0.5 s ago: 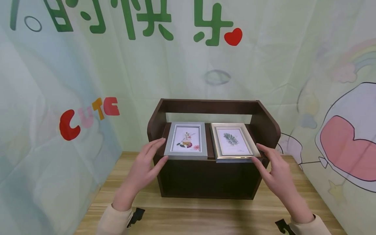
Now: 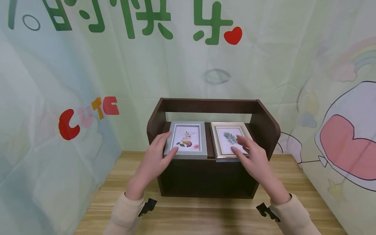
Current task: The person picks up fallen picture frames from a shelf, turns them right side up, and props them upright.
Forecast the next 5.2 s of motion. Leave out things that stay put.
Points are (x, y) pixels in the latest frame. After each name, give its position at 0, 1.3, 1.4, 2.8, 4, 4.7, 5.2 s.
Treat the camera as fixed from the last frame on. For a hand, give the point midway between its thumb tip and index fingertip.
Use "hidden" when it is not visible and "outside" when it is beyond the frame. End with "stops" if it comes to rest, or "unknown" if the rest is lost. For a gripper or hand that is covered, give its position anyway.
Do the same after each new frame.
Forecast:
gray picture frame with floral print: (187, 139) (187, 139) (187, 138) (189, 128) (189, 122) stops
left hand: (169, 141) (167, 133) (167, 133) (161, 127) (163, 124) (164, 127) (165, 130)
right hand: (226, 143) (196, 134) (196, 135) (200, 132) (201, 129) stops

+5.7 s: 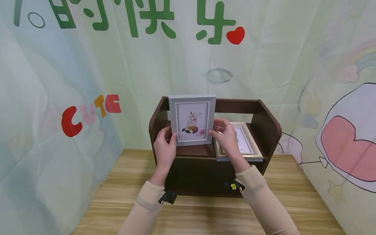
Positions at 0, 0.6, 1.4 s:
left hand: (168, 130) (170, 132) (178, 135)
right hand: (204, 125) (208, 120) (208, 108)

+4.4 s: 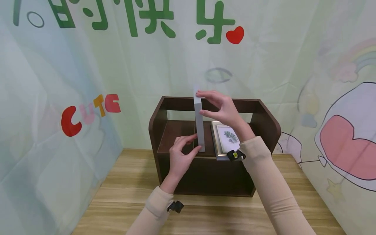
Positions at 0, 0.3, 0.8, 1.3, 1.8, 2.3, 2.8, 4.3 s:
gray picture frame with floral print: (199, 120) (199, 120) (199, 120) (198, 121) (194, 120) (192, 120) stops
left hand: (192, 141) (187, 140) (187, 141) (179, 138) (170, 137) (167, 137) (167, 138) (182, 130)
right hand: (192, 105) (192, 104) (192, 105) (191, 104) (183, 105) (179, 105) (177, 106) (186, 102)

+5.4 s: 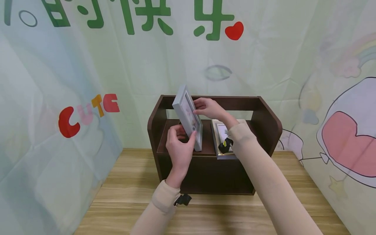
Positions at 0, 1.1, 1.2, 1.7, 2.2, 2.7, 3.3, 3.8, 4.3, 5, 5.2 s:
left hand: (183, 129) (171, 125) (171, 125) (168, 126) (167, 126) (166, 125) (165, 124) (163, 125) (161, 125) (181, 127) (196, 130)
right hand: (186, 108) (193, 111) (194, 111) (199, 113) (202, 117) (203, 120) (202, 123) (200, 123) (196, 123) (209, 125) (222, 125)

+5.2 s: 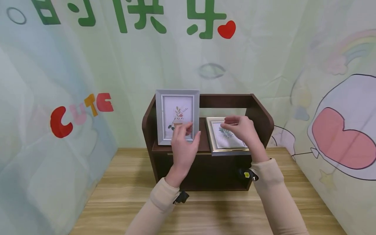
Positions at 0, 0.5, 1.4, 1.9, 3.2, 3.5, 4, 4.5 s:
gold picture frame with green leaf print: (228, 134) (228, 134) (227, 133) (228, 128) (227, 121) (228, 119) stops
left hand: (190, 128) (204, 140) (206, 140) (205, 137) (202, 132) (202, 129) stops
right hand: (216, 123) (234, 129) (237, 131) (241, 129) (239, 123) stops

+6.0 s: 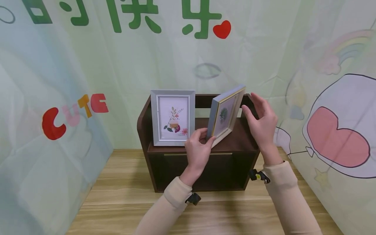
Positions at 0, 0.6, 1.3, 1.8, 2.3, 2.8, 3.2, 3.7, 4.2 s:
left hand: (206, 133) (207, 133) (208, 133) (213, 135) (218, 137) (221, 138) (216, 136) (218, 138) (213, 138)
right hand: (240, 101) (227, 97) (218, 101) (218, 101) (221, 101) stops

